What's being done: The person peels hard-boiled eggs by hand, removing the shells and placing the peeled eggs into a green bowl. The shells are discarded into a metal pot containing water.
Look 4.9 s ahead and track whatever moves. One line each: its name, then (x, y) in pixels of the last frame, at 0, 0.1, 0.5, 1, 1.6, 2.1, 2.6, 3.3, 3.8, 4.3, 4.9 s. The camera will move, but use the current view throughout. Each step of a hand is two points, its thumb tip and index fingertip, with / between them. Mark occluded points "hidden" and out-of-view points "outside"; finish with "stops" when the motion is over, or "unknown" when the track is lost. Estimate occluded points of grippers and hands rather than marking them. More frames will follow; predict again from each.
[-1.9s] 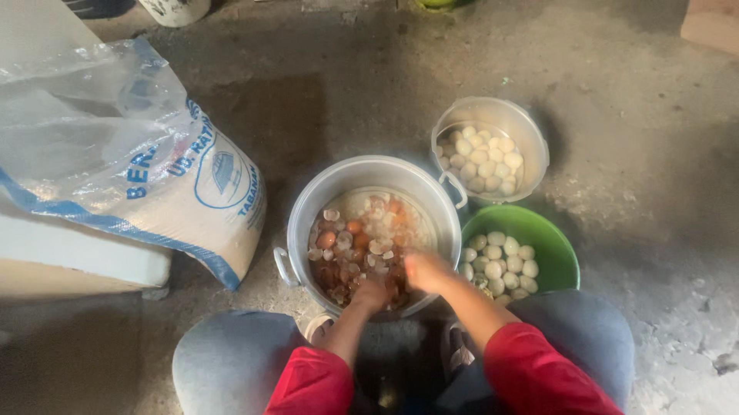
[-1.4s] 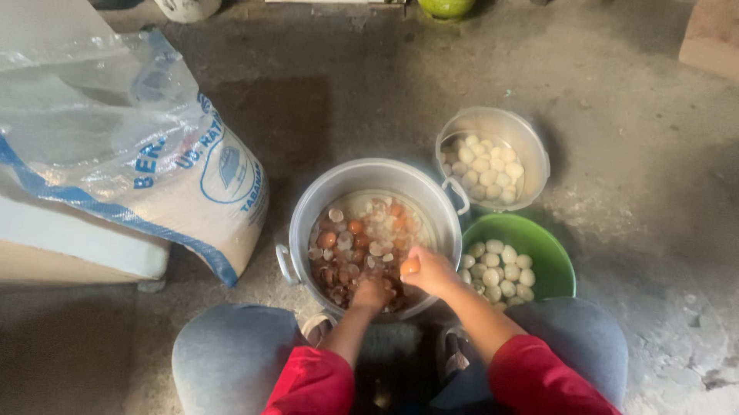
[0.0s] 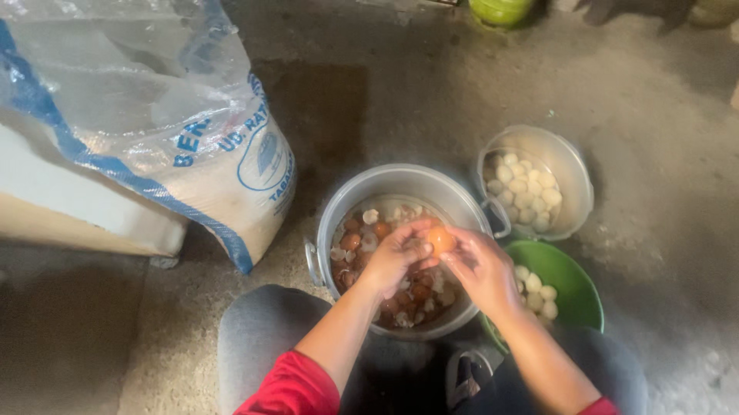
hard-boiled egg: (439, 241) (439, 234) (434, 228) (438, 225) (437, 232) (441, 235) (434, 240) (428, 247) (422, 243) hidden hidden
left hand: (429, 246)/(433, 224) (430, 245)/(431, 218) (429, 239)/(425, 216) (426, 232)/(425, 214) (432, 242)/(427, 220) (428, 236)/(424, 220) (421, 230)/(424, 223) (434, 239)/(434, 234) (406, 225)/(428, 231) (414, 240)/(414, 235) (402, 247)/(395, 235)
right hand: (444, 256)/(453, 226) (442, 251)/(449, 225) (436, 243)/(447, 224) (454, 234)/(457, 229) (448, 245)/(450, 222) (458, 240)/(453, 223) (458, 245)/(453, 231) (435, 262)/(431, 230) (452, 257)/(447, 236) (431, 235)/(418, 242) (419, 219)/(428, 207)

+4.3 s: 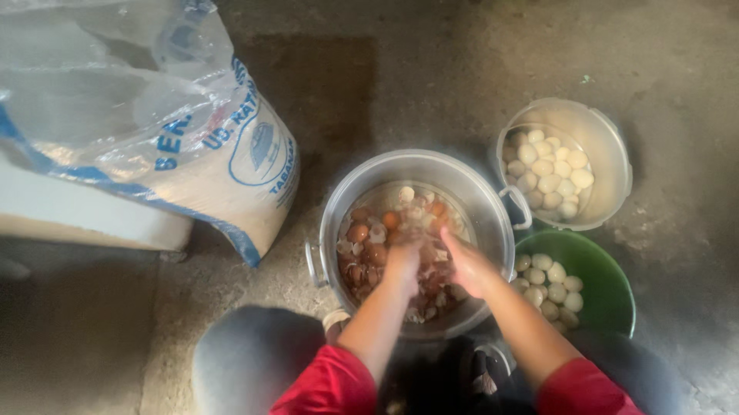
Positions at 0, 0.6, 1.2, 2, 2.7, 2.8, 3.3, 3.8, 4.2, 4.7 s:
hard-boiled egg: hidden hidden hidden hidden (439, 304) (437, 270) (446, 258) (442, 248) (445, 243) (447, 243)
left hand: (423, 234)/(424, 228) (412, 238)/(405, 225) (414, 225)/(400, 215) (458, 306)/(454, 283) (462, 310)/(458, 294) (450, 274)/(452, 257) (447, 280)/(451, 241) (446, 267)/(445, 231) (449, 262)/(445, 226) (450, 262)/(445, 226)
right hand: (441, 230)/(428, 236) (430, 208)/(440, 195) (486, 205)/(463, 205) (455, 262)/(451, 249) (467, 248)/(457, 237) (465, 250)/(456, 234) (454, 275)/(458, 252) (453, 262)/(459, 253) (456, 260)/(461, 241) (462, 260)/(469, 240)

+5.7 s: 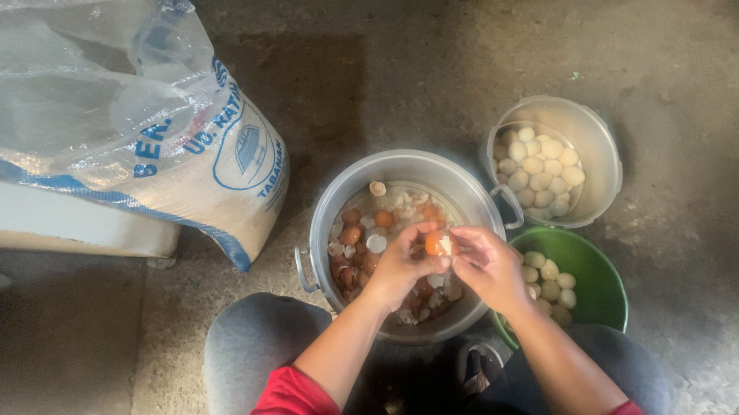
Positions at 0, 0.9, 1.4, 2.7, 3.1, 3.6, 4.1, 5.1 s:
left hand: (444, 262)/(437, 226) (449, 264)/(445, 237) (449, 267)/(440, 227) (450, 263)/(440, 230) (433, 248)/(436, 224) (444, 264)/(438, 225) (442, 266)/(440, 225) (444, 277)/(440, 234)
right hand: (457, 260)/(457, 232) (459, 246)/(453, 227) (459, 250)/(454, 227) (456, 253)/(448, 232) (469, 241)/(459, 231) (452, 251)/(451, 235) (468, 237)/(464, 230) (466, 241)/(466, 229)

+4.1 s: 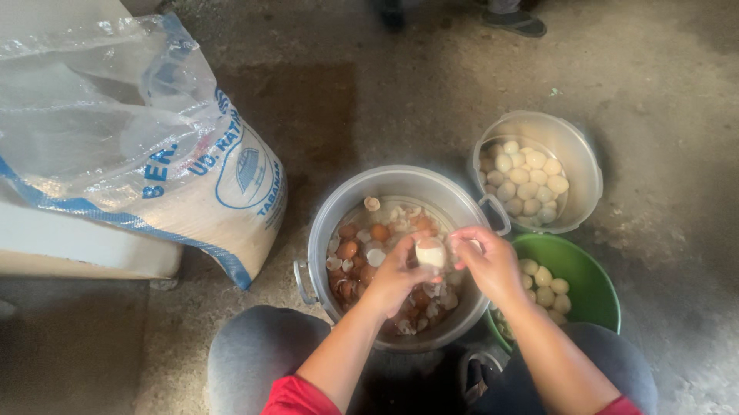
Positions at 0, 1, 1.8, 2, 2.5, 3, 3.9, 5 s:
hard-boiled egg: (430, 254) (425, 259) (412, 247) (446, 254) (543, 254) hidden hidden hidden
hard-boiled egg: hidden hidden hidden hidden hidden hidden (423, 299) (430, 262)
left hand: (434, 271)/(431, 233) (437, 283)/(431, 242) (413, 241)/(418, 237) (416, 246)/(413, 234) (391, 266)/(390, 258) (387, 272)/(382, 252) (439, 308)/(436, 303) (438, 283)/(433, 243)
right hand: (458, 244)/(455, 238) (456, 248)/(455, 236) (461, 246)/(449, 239) (461, 231)/(434, 234) (551, 224)/(541, 225) (556, 249)/(552, 249) (453, 254)/(448, 246) (439, 273)/(446, 260)

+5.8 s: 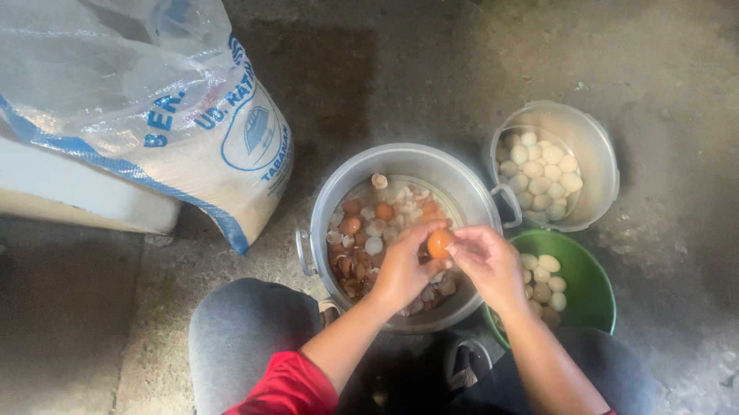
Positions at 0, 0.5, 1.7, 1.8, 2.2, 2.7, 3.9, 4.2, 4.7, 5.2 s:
hard-boiled egg: (440, 243) (442, 247) (441, 242) (439, 238) (435, 225) (432, 226) (436, 229) (433, 232) stops
left hand: (449, 264)/(444, 222) (446, 264)/(446, 225) (449, 258)/(442, 221) (441, 251)/(440, 220) (441, 239)/(431, 209) (430, 232)/(431, 213) (445, 248)/(441, 220) (442, 248)/(439, 215) (444, 257)/(436, 218) (443, 247)/(432, 214)
right hand: (453, 250)/(457, 234) (466, 242)/(465, 231) (476, 231)/(479, 224) (477, 229)/(478, 220) (448, 230)/(446, 205) (453, 227)/(450, 210) (454, 238)/(449, 221) (469, 224)/(464, 219) (452, 240)/(451, 228) (461, 242)/(459, 232)

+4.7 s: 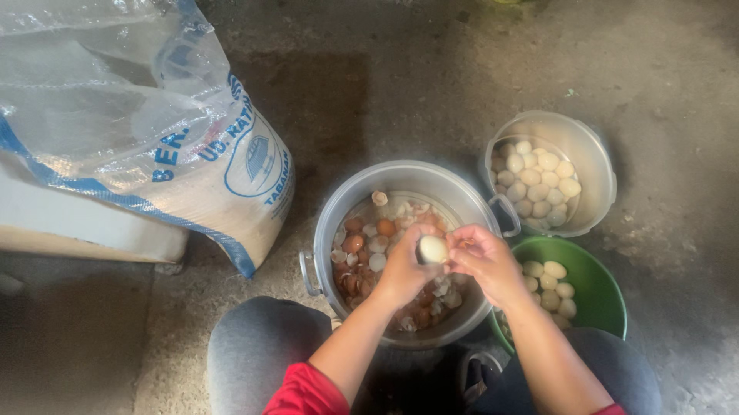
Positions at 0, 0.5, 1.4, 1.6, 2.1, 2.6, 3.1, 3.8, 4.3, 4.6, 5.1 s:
hard-boiled egg: (433, 249) (432, 248) (435, 223) (434, 223) (433, 222) (502, 167) hidden hidden hidden hidden hidden
brown egg: hidden hidden hidden hidden hidden hidden (374, 229) (486, 263) (476, 250) (470, 255) (464, 254)
brown egg: hidden hidden hidden hidden hidden hidden hidden (516, 263) (501, 257) (493, 258) (487, 257)
left hand: (447, 271)/(436, 233) (445, 261)/(432, 229) (367, 224)/(352, 215) (369, 241)/(363, 224) (381, 232)/(370, 228) (367, 219)/(351, 218) (370, 212)/(379, 225) (460, 264)/(441, 247) (376, 263)/(362, 261) (386, 233)/(367, 235) (417, 297)/(403, 276)
right hand: (454, 253)/(452, 242) (463, 255)/(460, 245) (426, 206)/(427, 201) (407, 231)/(402, 220) (441, 197)/(426, 201) (500, 184)/(476, 172) (384, 215)/(387, 215) (515, 235)/(501, 248) (497, 238)/(478, 235) (490, 237)/(470, 239) (485, 236)/(466, 238)

